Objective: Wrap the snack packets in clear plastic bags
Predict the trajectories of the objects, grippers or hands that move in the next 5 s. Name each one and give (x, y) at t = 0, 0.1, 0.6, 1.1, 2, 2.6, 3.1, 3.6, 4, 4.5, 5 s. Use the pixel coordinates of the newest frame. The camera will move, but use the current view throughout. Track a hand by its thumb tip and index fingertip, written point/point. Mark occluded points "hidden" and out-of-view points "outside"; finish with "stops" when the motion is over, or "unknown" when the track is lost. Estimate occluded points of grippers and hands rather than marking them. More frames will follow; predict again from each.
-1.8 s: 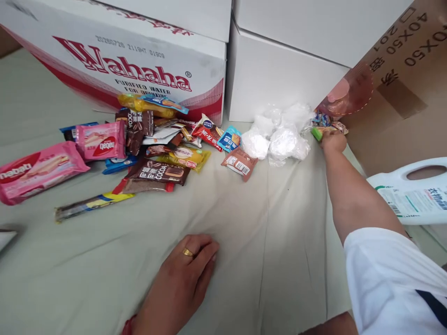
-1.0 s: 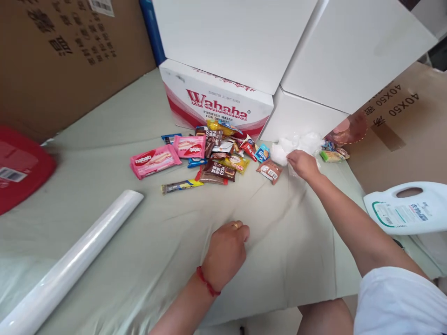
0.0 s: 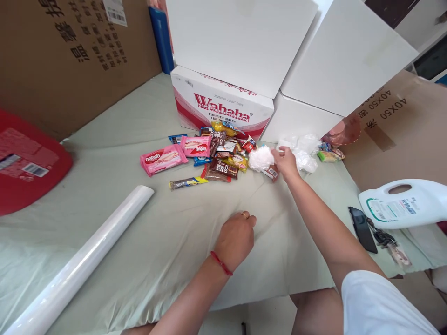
clear plastic sheet: (273, 154) (271, 157) (292, 165) (243, 202) (250, 203) (252, 218) (227, 229) (230, 239) (236, 244) (229, 229) (228, 230)
white paper bowl: hidden hidden hidden (174, 77) (174, 77) (135, 94) (126, 116) (250, 201) (262, 206) (250, 189) (261, 186)
crumpled white plastic bag: hidden hidden hidden hidden hidden hidden (152, 121) (245, 199) (250, 216) (329, 171) (283, 144)
balled-up white plastic bag: (260, 159) (260, 159) (288, 146) (300, 160) stops
left hand: (243, 228)/(252, 234) (244, 227)/(253, 231) (243, 219)/(253, 221) (251, 201)/(246, 206) (250, 205)/(245, 210) (246, 223)/(246, 225) (230, 217)/(222, 217) (243, 205)/(238, 201) (251, 215)/(246, 201) (237, 195)/(230, 194) (243, 196)/(242, 207)
right hand: (272, 151)/(272, 150) (270, 153)/(272, 154) (296, 150)/(298, 152) (257, 191)/(256, 193) (256, 199)/(259, 204) (160, 124)/(162, 128) (169, 146)/(164, 153) (260, 232)/(249, 230) (258, 210)/(245, 198) (318, 174)/(335, 157) (288, 197)/(283, 180)

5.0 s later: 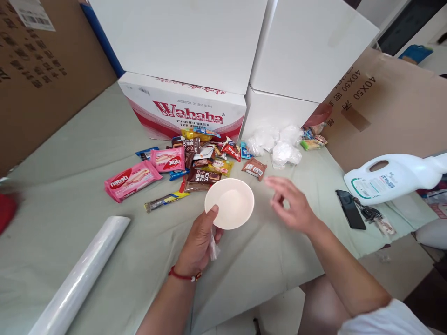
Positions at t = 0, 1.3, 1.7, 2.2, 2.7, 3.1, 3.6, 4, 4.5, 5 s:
clear plastic sheet: (213, 247) (240, 217) (242, 216) (251, 223) (262, 217) (259, 219) (260, 218) (245, 218) (245, 218) (257, 205)
left hand: (224, 207)/(228, 216) (245, 216)/(233, 217) (239, 211)/(236, 214) (246, 213)/(245, 220) (254, 219)/(250, 227) (266, 229)/(260, 219) (258, 226)/(259, 222) (234, 208)/(223, 212) (232, 205)/(226, 213) (266, 227)/(253, 215)

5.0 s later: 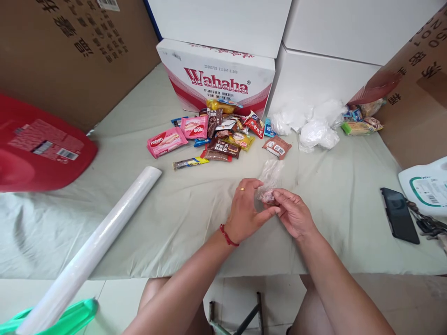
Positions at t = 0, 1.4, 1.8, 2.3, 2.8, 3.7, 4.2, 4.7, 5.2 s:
clear plastic sheet: (270, 180) (247, 199) (261, 202) (261, 206) (258, 202) (259, 206) (271, 193) (268, 195) (267, 197)
left hand: (275, 203)/(263, 188) (236, 175)/(238, 182) (257, 188)/(257, 197) (244, 174)/(251, 180) (242, 174)/(250, 182) (244, 171)/(254, 186) (240, 176)/(244, 182) (249, 181)/(247, 186) (236, 169)/(238, 177)
right hand: (275, 192)/(270, 194) (262, 212)/(257, 220) (282, 184)/(271, 191) (283, 185)/(284, 194) (273, 190)/(270, 190) (273, 188)/(273, 186) (287, 182)/(291, 189) (286, 181)/(287, 184) (287, 180)/(286, 185)

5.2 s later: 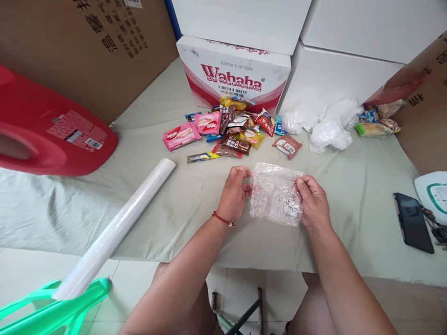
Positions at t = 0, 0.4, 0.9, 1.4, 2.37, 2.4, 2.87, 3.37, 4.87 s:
clear plastic sheet: (276, 194) (278, 198) (277, 198) (273, 210) (266, 205) (267, 203) (257, 181) (266, 182) (285, 184)
left hand: (248, 165)/(248, 173) (262, 183)/(263, 187) (271, 196)/(270, 194) (274, 185)/(268, 204) (267, 177)/(264, 199) (261, 173)/(263, 195) (234, 159)/(247, 164) (236, 170)/(229, 162) (278, 197)/(279, 190)
right hand: (297, 178)/(296, 183) (297, 179)/(296, 182) (288, 182)/(285, 169) (286, 186)/(282, 186) (288, 184)/(287, 186) (289, 183)/(288, 185) (294, 178)/(281, 186) (295, 183)/(297, 191) (278, 191)/(277, 189)

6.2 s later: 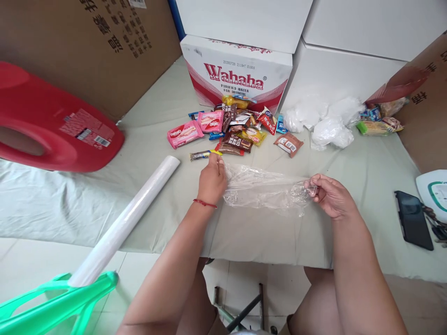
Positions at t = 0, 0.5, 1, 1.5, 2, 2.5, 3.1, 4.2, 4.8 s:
clear plastic sheet: (267, 190) (270, 188) (264, 184) (266, 183) (282, 176) (266, 179) (258, 183) stops
left hand: (226, 160)/(222, 164) (237, 174)/(232, 166) (236, 167)/(235, 168) (232, 163)/(229, 161) (263, 184)/(259, 177) (255, 179)/(254, 184) (244, 174)/(245, 184) (246, 172)/(246, 182) (247, 179)/(246, 186)
right hand: (310, 180)/(312, 184) (310, 178)/(313, 181) (266, 197)/(264, 192) (270, 199)/(267, 204) (265, 190)/(264, 195) (252, 183)/(253, 189) (245, 181)/(250, 185) (256, 177)/(256, 181) (270, 179)/(272, 182)

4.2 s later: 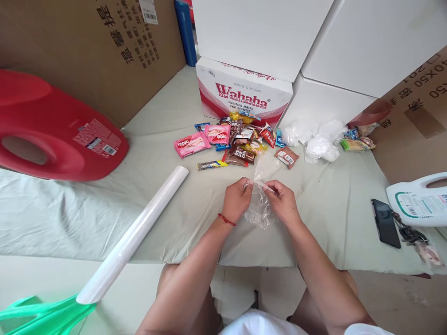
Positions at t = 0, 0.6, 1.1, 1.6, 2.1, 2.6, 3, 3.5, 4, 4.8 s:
clear plastic sheet: (263, 191) (263, 193) (261, 194) (256, 192) (256, 198) (266, 200) (268, 205) (266, 205) (265, 210) (264, 211)
left hand: (253, 182)/(252, 191) (256, 189)/(254, 195) (249, 181)/(253, 185) (231, 175)/(235, 181) (236, 190)/(244, 191) (250, 190)/(250, 177) (252, 196)/(253, 182) (241, 184)/(244, 176) (247, 188)/(256, 184) (228, 186)/(225, 190)
right hand: (263, 187)/(262, 190) (275, 189)/(275, 192) (282, 191)/(282, 183) (283, 172)/(283, 179) (279, 179)/(280, 187) (296, 182)/(298, 179) (298, 217)/(296, 207) (227, 250)/(224, 223) (210, 294)/(206, 261) (234, 240)/(232, 219)

